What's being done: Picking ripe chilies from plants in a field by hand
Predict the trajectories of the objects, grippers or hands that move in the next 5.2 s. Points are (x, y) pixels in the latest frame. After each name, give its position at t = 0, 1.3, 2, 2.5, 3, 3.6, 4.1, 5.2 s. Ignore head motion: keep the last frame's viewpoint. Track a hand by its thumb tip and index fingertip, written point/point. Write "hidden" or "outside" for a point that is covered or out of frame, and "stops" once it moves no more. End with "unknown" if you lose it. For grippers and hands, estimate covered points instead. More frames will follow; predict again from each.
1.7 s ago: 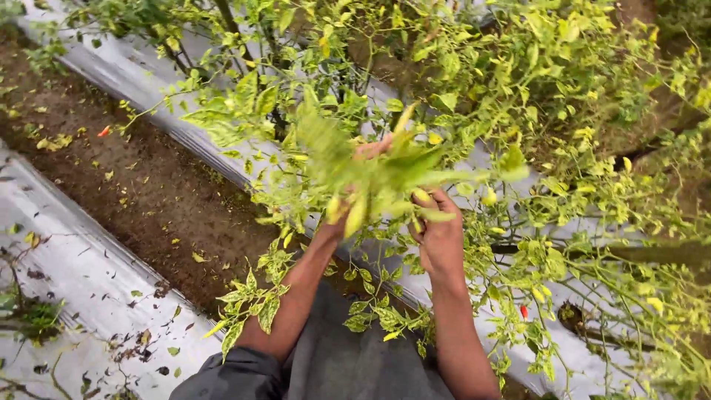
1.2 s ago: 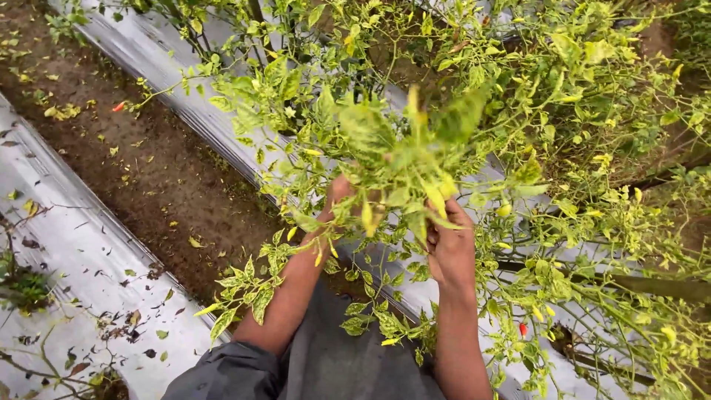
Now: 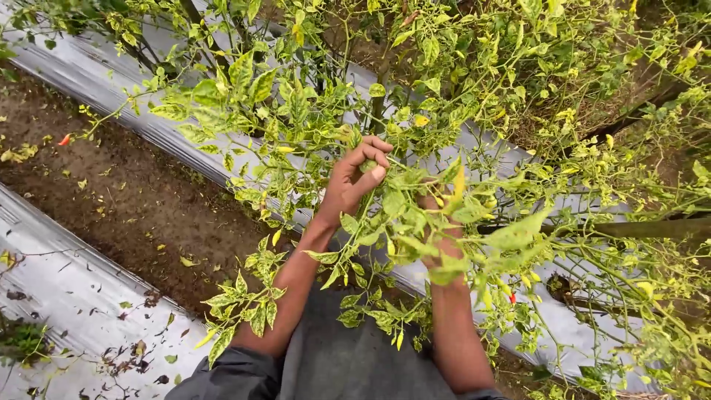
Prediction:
tall chili branch with pale green chilies: (433, 217) (415, 235) (352, 87) (434, 66) (434, 66) (434, 66) hidden hidden
chili branch with mottled yellow-green leaves: (239, 102) (239, 102) (239, 102) (239, 102) (239, 102) (239, 102) (202, 80) (257, 134)
left hand: (381, 171)/(386, 168) (381, 193)/(388, 183) (302, 155)/(316, 123) (341, 195)/(336, 189) (378, 241)/(373, 202) (383, 248)/(372, 223) (381, 233)/(375, 210) (329, 269)/(352, 275)
right hand: (432, 213)/(426, 198) (395, 249)/(384, 246) (364, 244)/(360, 218) (365, 236)/(359, 223) (394, 216)/(380, 214) (388, 198)/(359, 186) (342, 204)/(349, 182) (365, 211)/(363, 206)

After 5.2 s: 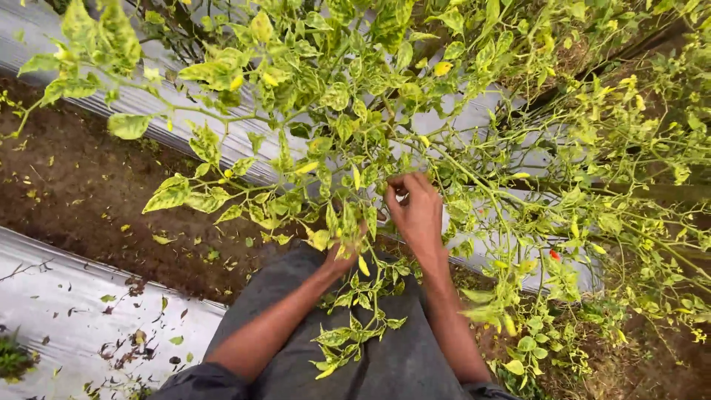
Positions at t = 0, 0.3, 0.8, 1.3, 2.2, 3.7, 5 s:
chili branch with mottled yellow-green leaves: (250, 106) (251, 134) (240, 124) (248, 132) (250, 119) (243, 124) (247, 126)
left hand: (332, 235)/(358, 239) (339, 239)/(364, 241) (327, 244)/(351, 244) (328, 252)/(347, 249) (338, 254)/(349, 246) (341, 253)/(342, 239) (339, 252)/(340, 239)
right hand: (392, 189)/(389, 184) (395, 196)/(390, 189) (403, 198)/(394, 179) (374, 235)/(362, 218) (383, 221)/(377, 212) (379, 235)/(377, 227) (326, 245)/(328, 236)

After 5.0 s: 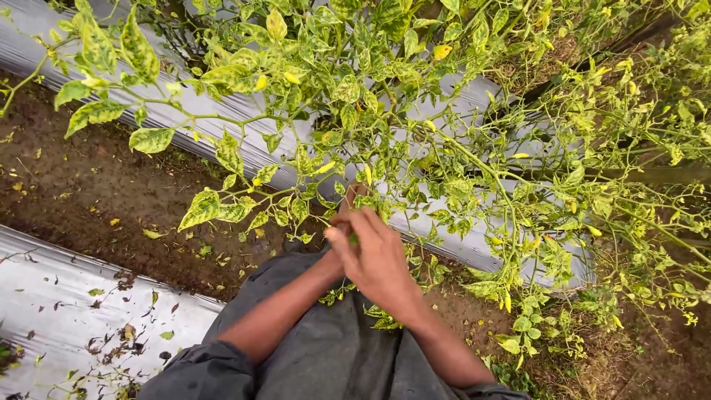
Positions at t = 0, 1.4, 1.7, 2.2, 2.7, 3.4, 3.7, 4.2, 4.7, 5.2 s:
chili branch with mottled yellow-green leaves: (256, 106) (291, 99) (258, 123) (265, 268) (297, 314) (349, 329) (346, 326) (350, 326) (336, 315) (343, 264)
left hand: (338, 246)/(340, 232) (378, 216)/(368, 184) (369, 218)/(359, 193) (273, 243)/(264, 223) (295, 212)/(274, 151) (423, 291)/(401, 219) (420, 286)/(395, 231) (418, 286)/(400, 239) (407, 287)/(393, 226) (319, 288)/(318, 209)
right hand: (331, 232)/(333, 223) (373, 135)/(365, 119) (307, 98)/(361, 38) (310, 258)/(291, 234) (352, 305)/(312, 274) (312, 177)/(328, 158) (361, 156)/(349, 162) (373, 164)/(353, 155) (405, 130)/(429, 115) (440, 143)/(444, 134)

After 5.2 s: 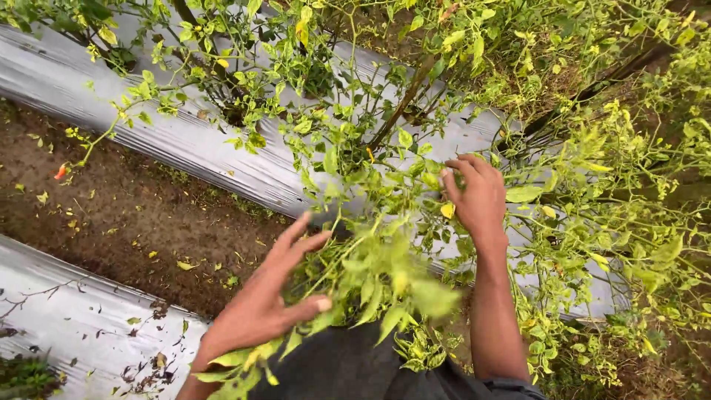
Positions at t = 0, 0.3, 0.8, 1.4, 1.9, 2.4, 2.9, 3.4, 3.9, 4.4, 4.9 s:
chili branch with mottled yellow-green leaves: (355, 283) (372, 267) (483, 203) (420, 145) (357, 83) outside stops
thin chili sprig with small leaves: hidden hidden hidden hidden hidden hidden hidden (278, 130) (271, 119) (268, 139) (269, 148)
left hand: (333, 303)/(331, 233) (365, 316)/(349, 257) (496, 214)/(467, 181) (493, 256)/(477, 237) (363, 268)/(381, 245) (269, 167)/(273, 125) (264, 134)/(271, 128) (263, 153)/(277, 146) (271, 140)/(275, 135) (266, 131)/(266, 127) (268, 143)/(268, 139)
right hand: (444, 171)/(448, 163) (447, 213)/(448, 195) (352, 325)/(347, 318) (304, 150)/(310, 132) (290, 152)/(304, 138) (268, 156)/(280, 136) (242, 154)/(264, 144) (251, 153)/(261, 141) (250, 136)/(266, 127) (300, 142)/(300, 135) (297, 105)/(297, 91)

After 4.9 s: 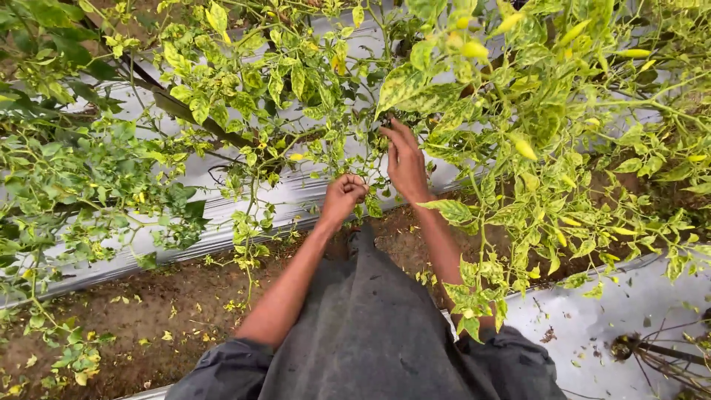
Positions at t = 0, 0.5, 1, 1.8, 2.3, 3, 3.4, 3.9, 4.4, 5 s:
thin chili sprig with small leaves: (364, 189) (361, 180) (365, 149) (357, 155) (352, 169) (347, 182) stops
left hand: (366, 186)/(362, 183) (362, 199)/(365, 192) (375, 162)/(370, 150) (378, 163)/(375, 158) (376, 178)/(356, 157) (366, 199)/(358, 186) (361, 189)/(346, 181) (358, 189)/(338, 182) (350, 186)/(345, 178) (351, 171)/(352, 167)
right hand: (392, 143)/(380, 130) (384, 169)/(383, 168) (391, 168)/(388, 164) (389, 163)/(385, 160) (402, 166)/(395, 161) (446, 179)/(448, 168) (427, 170)/(439, 171) (413, 185)/(417, 193) (414, 185)/(413, 188) (395, 175)/(384, 158)

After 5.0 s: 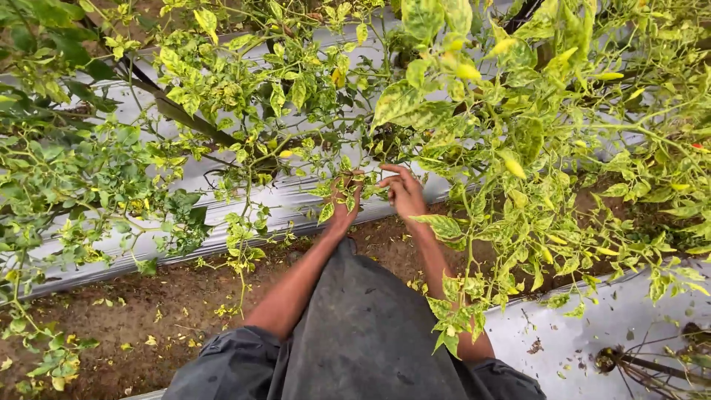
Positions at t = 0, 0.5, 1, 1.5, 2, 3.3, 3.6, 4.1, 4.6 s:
thin chili sprig with small leaves: (344, 187) (345, 184) (356, 172) (369, 185) (367, 187) (361, 188) (363, 192) (357, 185) (350, 175)
left hand: (348, 177)/(349, 174) (358, 174)/(352, 164) (362, 182)/(368, 173) (370, 182)/(368, 162) (361, 171)/(365, 173) (357, 179)/(362, 180) (355, 187)/(359, 176) (345, 178)/(352, 168) (356, 174)/(353, 169)
right hand: (391, 183)/(382, 166) (376, 182)/(365, 168) (378, 171)/(370, 163) (385, 165)/(377, 157) (386, 171)/(377, 168) (377, 168)/(366, 160) (389, 185)/(380, 178) (366, 182)/(365, 175) (360, 178)/(361, 173)

